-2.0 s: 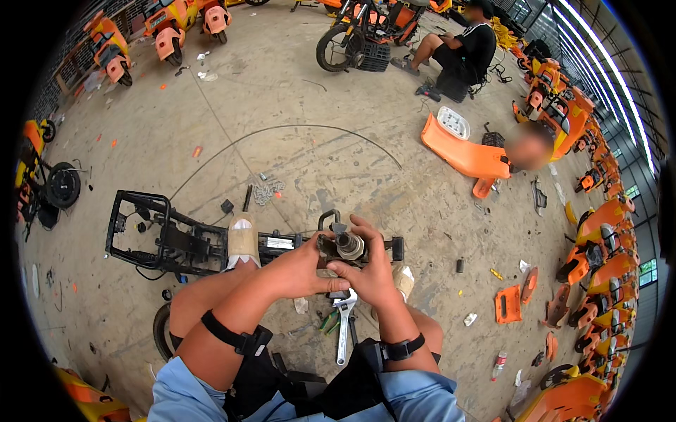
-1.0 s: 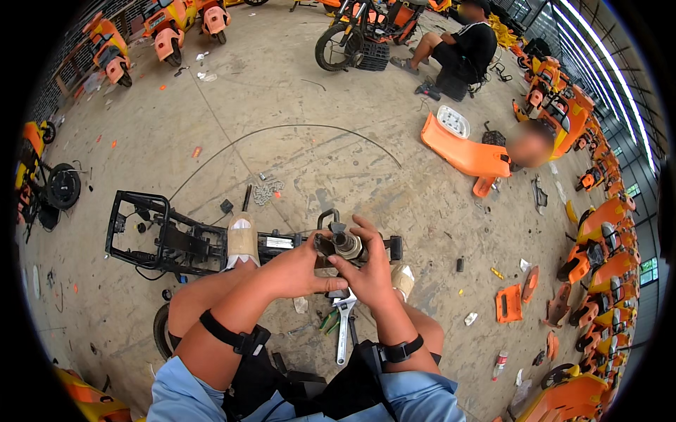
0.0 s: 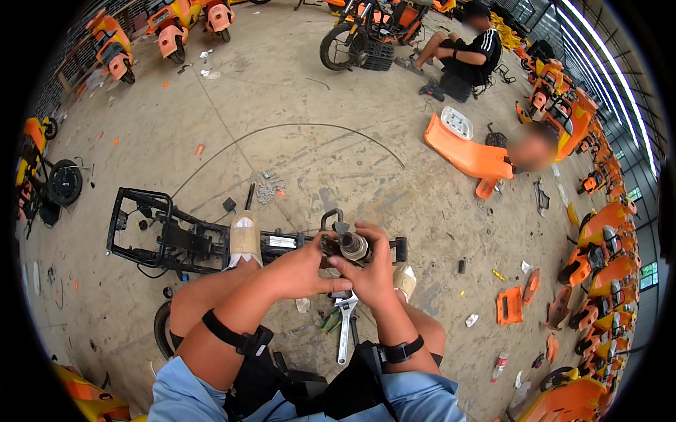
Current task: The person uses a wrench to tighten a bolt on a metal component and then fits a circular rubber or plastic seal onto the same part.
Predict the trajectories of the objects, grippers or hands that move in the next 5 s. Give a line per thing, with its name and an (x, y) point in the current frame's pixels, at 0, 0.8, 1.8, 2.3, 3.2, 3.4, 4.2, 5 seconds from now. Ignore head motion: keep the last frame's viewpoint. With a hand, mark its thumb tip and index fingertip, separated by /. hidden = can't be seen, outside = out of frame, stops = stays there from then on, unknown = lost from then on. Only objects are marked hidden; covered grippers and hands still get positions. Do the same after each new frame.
silver threaded steering nut: (355, 247) (354, 246) (353, 246) (353, 246) (348, 245) (351, 245) (339, 244) (348, 247)
left hand: (349, 292)/(336, 239) (348, 290)/(335, 237) (346, 289)/(333, 237) (344, 289)/(331, 241) (335, 260)/(326, 212) (342, 258)/(325, 209) (294, 254)/(293, 193) (314, 262)/(319, 221)
right hand: (333, 260)/(359, 228) (338, 261)/(355, 228) (338, 262)/(357, 228) (336, 261)/(356, 226) (346, 276)/(375, 251) (344, 277)/(372, 247) (327, 257)/(344, 226) (331, 261)/(354, 227)

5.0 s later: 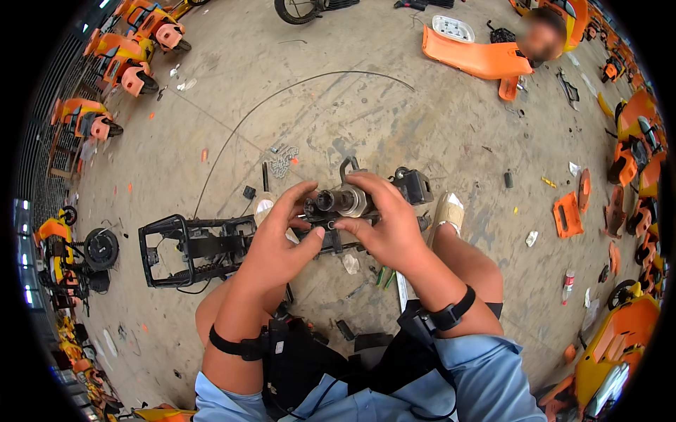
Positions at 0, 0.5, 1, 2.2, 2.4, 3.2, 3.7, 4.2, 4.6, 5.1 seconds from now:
left hand: (319, 232)/(311, 184) (321, 230)/(315, 189) (323, 232)/(315, 189) (323, 234)/(316, 195) (323, 235)/(316, 196) (323, 228)/(317, 185) (323, 224)/(340, 183) (321, 223)/(335, 182) (324, 223)/(339, 185) (326, 222)/(342, 177)
right hand: (339, 224)/(353, 177) (337, 226)/(353, 179) (340, 227)/(353, 180) (341, 225)/(355, 179) (342, 225)/(356, 182) (349, 222)/(364, 170) (340, 223)/(368, 165) (350, 223)/(371, 165) (351, 223)/(377, 159) (347, 224)/(369, 169)

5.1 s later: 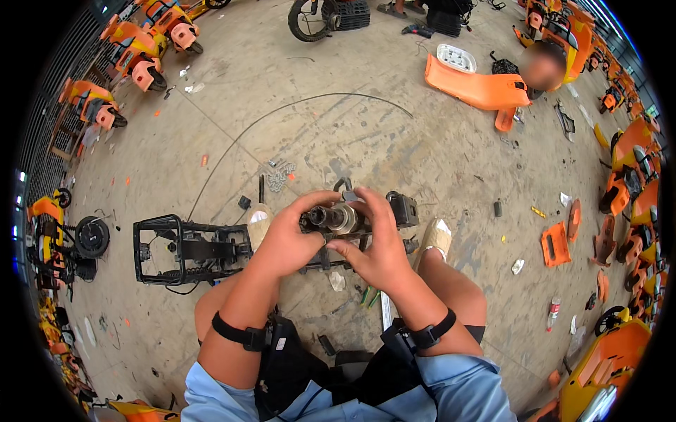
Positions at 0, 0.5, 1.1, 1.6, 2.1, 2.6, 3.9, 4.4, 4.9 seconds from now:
left hand: (317, 237)/(336, 196) (320, 231)/(332, 205) (325, 232)/(330, 209) (323, 234)/(328, 212) (316, 236)/(329, 211) (325, 234)/(342, 202) (329, 236)/(346, 194) (328, 235)/(340, 200) (325, 235)/(338, 203)
right hand: (336, 240)/(360, 191) (340, 236)/(358, 196) (333, 238)/(349, 199) (331, 242)/(350, 202) (331, 240)/(346, 199) (335, 236)/(353, 200) (337, 242)/(367, 189) (343, 237)/(370, 191) (347, 237)/(368, 196)

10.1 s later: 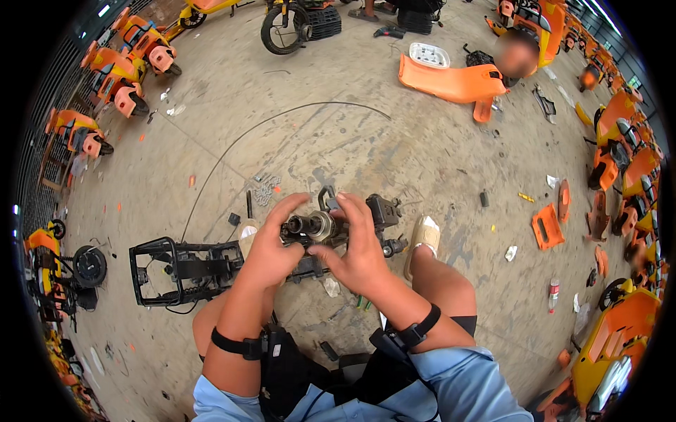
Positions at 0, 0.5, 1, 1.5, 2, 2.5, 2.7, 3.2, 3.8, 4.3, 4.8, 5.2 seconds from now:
right hand: (322, 241)/(347, 194) (327, 240)/(352, 193) (328, 236)/(344, 199) (323, 242)/(344, 198) (327, 238)/(352, 194) (328, 236)/(346, 199) (323, 241)/(347, 196) (326, 240)/(347, 199) (328, 239)/(346, 199) (325, 242)/(348, 203) (327, 236)/(345, 202) (324, 238)/(339, 205)

